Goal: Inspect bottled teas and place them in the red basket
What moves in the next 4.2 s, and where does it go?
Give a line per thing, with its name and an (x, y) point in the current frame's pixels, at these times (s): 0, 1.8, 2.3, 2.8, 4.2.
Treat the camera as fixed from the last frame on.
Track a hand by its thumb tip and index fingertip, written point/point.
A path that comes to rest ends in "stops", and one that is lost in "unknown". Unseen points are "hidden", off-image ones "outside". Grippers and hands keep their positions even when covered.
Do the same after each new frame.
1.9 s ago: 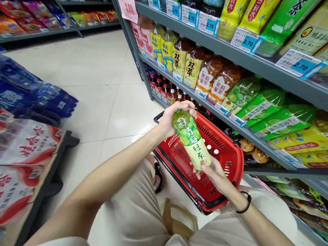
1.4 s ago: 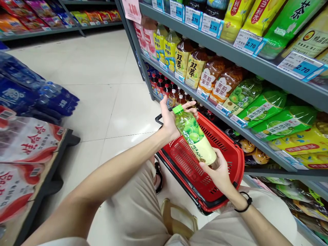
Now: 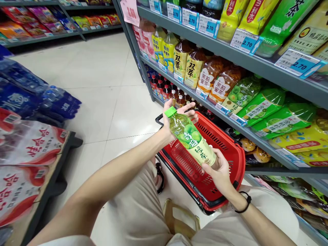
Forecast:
green plum tea bottle with green cap: (192, 138) hidden (202, 150) (202, 150) hidden
green plum tea bottle with green cap: hidden (326, 43) (326, 43) (326, 43) (216, 133)
right hand: (200, 165)/(207, 151) (230, 152)/(233, 154) (228, 153)/(229, 154) (225, 156)/(227, 154) (232, 135)/(213, 139)

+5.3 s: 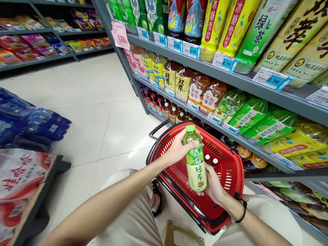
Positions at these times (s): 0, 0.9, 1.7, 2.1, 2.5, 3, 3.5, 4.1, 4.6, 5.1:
green plum tea bottle with green cap: (195, 159) (197, 161) (196, 160) (197, 160) (196, 159) (197, 160) (197, 160) (190, 147) (190, 144) (193, 146)
left hand: (203, 143)/(199, 135) (207, 147)/(203, 138) (207, 146)/(202, 137) (210, 153)/(204, 140) (209, 153)/(203, 141) (210, 154)/(204, 142) (211, 152)/(204, 142) (184, 120)/(185, 124) (181, 120)/(185, 123) (181, 119)/(182, 124)
right hand: (202, 161)/(186, 174) (206, 164)/(189, 172) (205, 164)/(189, 170) (205, 164)/(189, 168) (204, 165)/(188, 170) (204, 163)/(189, 167) (204, 164)/(189, 168) (206, 166)/(192, 171) (204, 173)/(201, 160) (196, 180)/(207, 160)

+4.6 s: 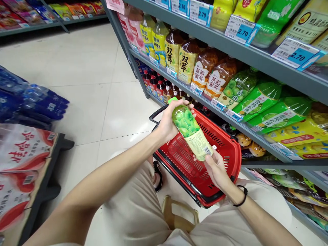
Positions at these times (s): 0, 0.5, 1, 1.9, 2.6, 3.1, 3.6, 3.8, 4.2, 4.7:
green plum tea bottle with green cap: (191, 131) (192, 133) (192, 135) (196, 135) (190, 136) (191, 134) (192, 134) (192, 135) (192, 135) (194, 136)
left hand: (184, 99)/(188, 104) (185, 99)/(185, 104) (182, 100)/(180, 108) (186, 106)/(188, 111) (183, 105)/(185, 107) (179, 98)/(184, 105) (177, 97)/(184, 106) (177, 95)/(183, 106) (178, 93)/(183, 107) (177, 93)/(191, 113)
right hand: (204, 156)/(201, 144) (195, 162)/(208, 144) (198, 158)/(209, 142) (203, 157)/(213, 141) (202, 155)/(197, 145) (201, 156)/(202, 143) (199, 158)/(209, 142) stops

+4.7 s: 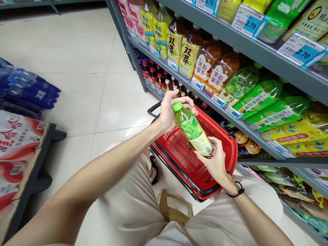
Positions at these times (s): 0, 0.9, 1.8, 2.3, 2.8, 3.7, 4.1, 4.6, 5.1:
green plum tea bottle with green cap: (194, 131) (206, 127) (202, 127) (206, 128) (209, 127) (206, 133) (187, 131) (185, 138) (191, 139)
left hand: (179, 84)/(192, 106) (202, 119)/(209, 87) (206, 120)/(210, 106) (205, 125)/(211, 100) (206, 129)/(212, 101) (205, 113)/(204, 119) (190, 135)/(189, 126) (186, 140)/(186, 135) (210, 133)/(207, 133)
right hand: (195, 152)/(207, 139) (217, 139)/(197, 143) (202, 150)/(204, 139) (205, 148)/(217, 136) (211, 144)/(233, 132) (218, 136)/(194, 147) (213, 161)/(215, 160) (206, 163)/(206, 163) (206, 164)/(206, 162)

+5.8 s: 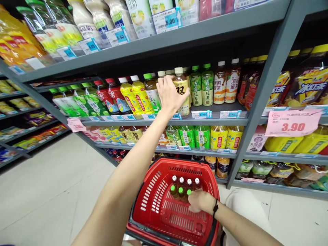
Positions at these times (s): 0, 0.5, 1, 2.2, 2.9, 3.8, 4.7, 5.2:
yellow-label tea bottle with cream cap: (181, 92) (174, 137) (166, 185) (165, 191) (164, 191) (164, 188) (155, 180) (156, 183)
right hand: (190, 208)/(193, 203) (178, 181)/(172, 189) (168, 190)/(160, 205) (170, 193)/(159, 215) (168, 193)/(159, 216) (169, 188)/(158, 213) (163, 191)/(166, 181) (167, 201)/(165, 184)

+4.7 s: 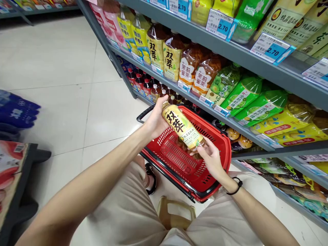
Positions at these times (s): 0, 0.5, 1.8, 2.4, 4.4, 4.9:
yellow-label tea bottle with cream cap: (182, 127) (182, 131) (178, 131) (178, 136) (200, 163) hidden
left hand: (170, 94)/(179, 108) (171, 97)/(179, 108) (156, 94)/(180, 104) (163, 102)/(164, 111) (211, 164)/(207, 165) unknown
right hand: (197, 146)/(196, 136) (192, 155)/(199, 140) (190, 156)/(196, 137) (187, 157)/(194, 140) (218, 154)/(215, 153) (215, 153)/(213, 152)

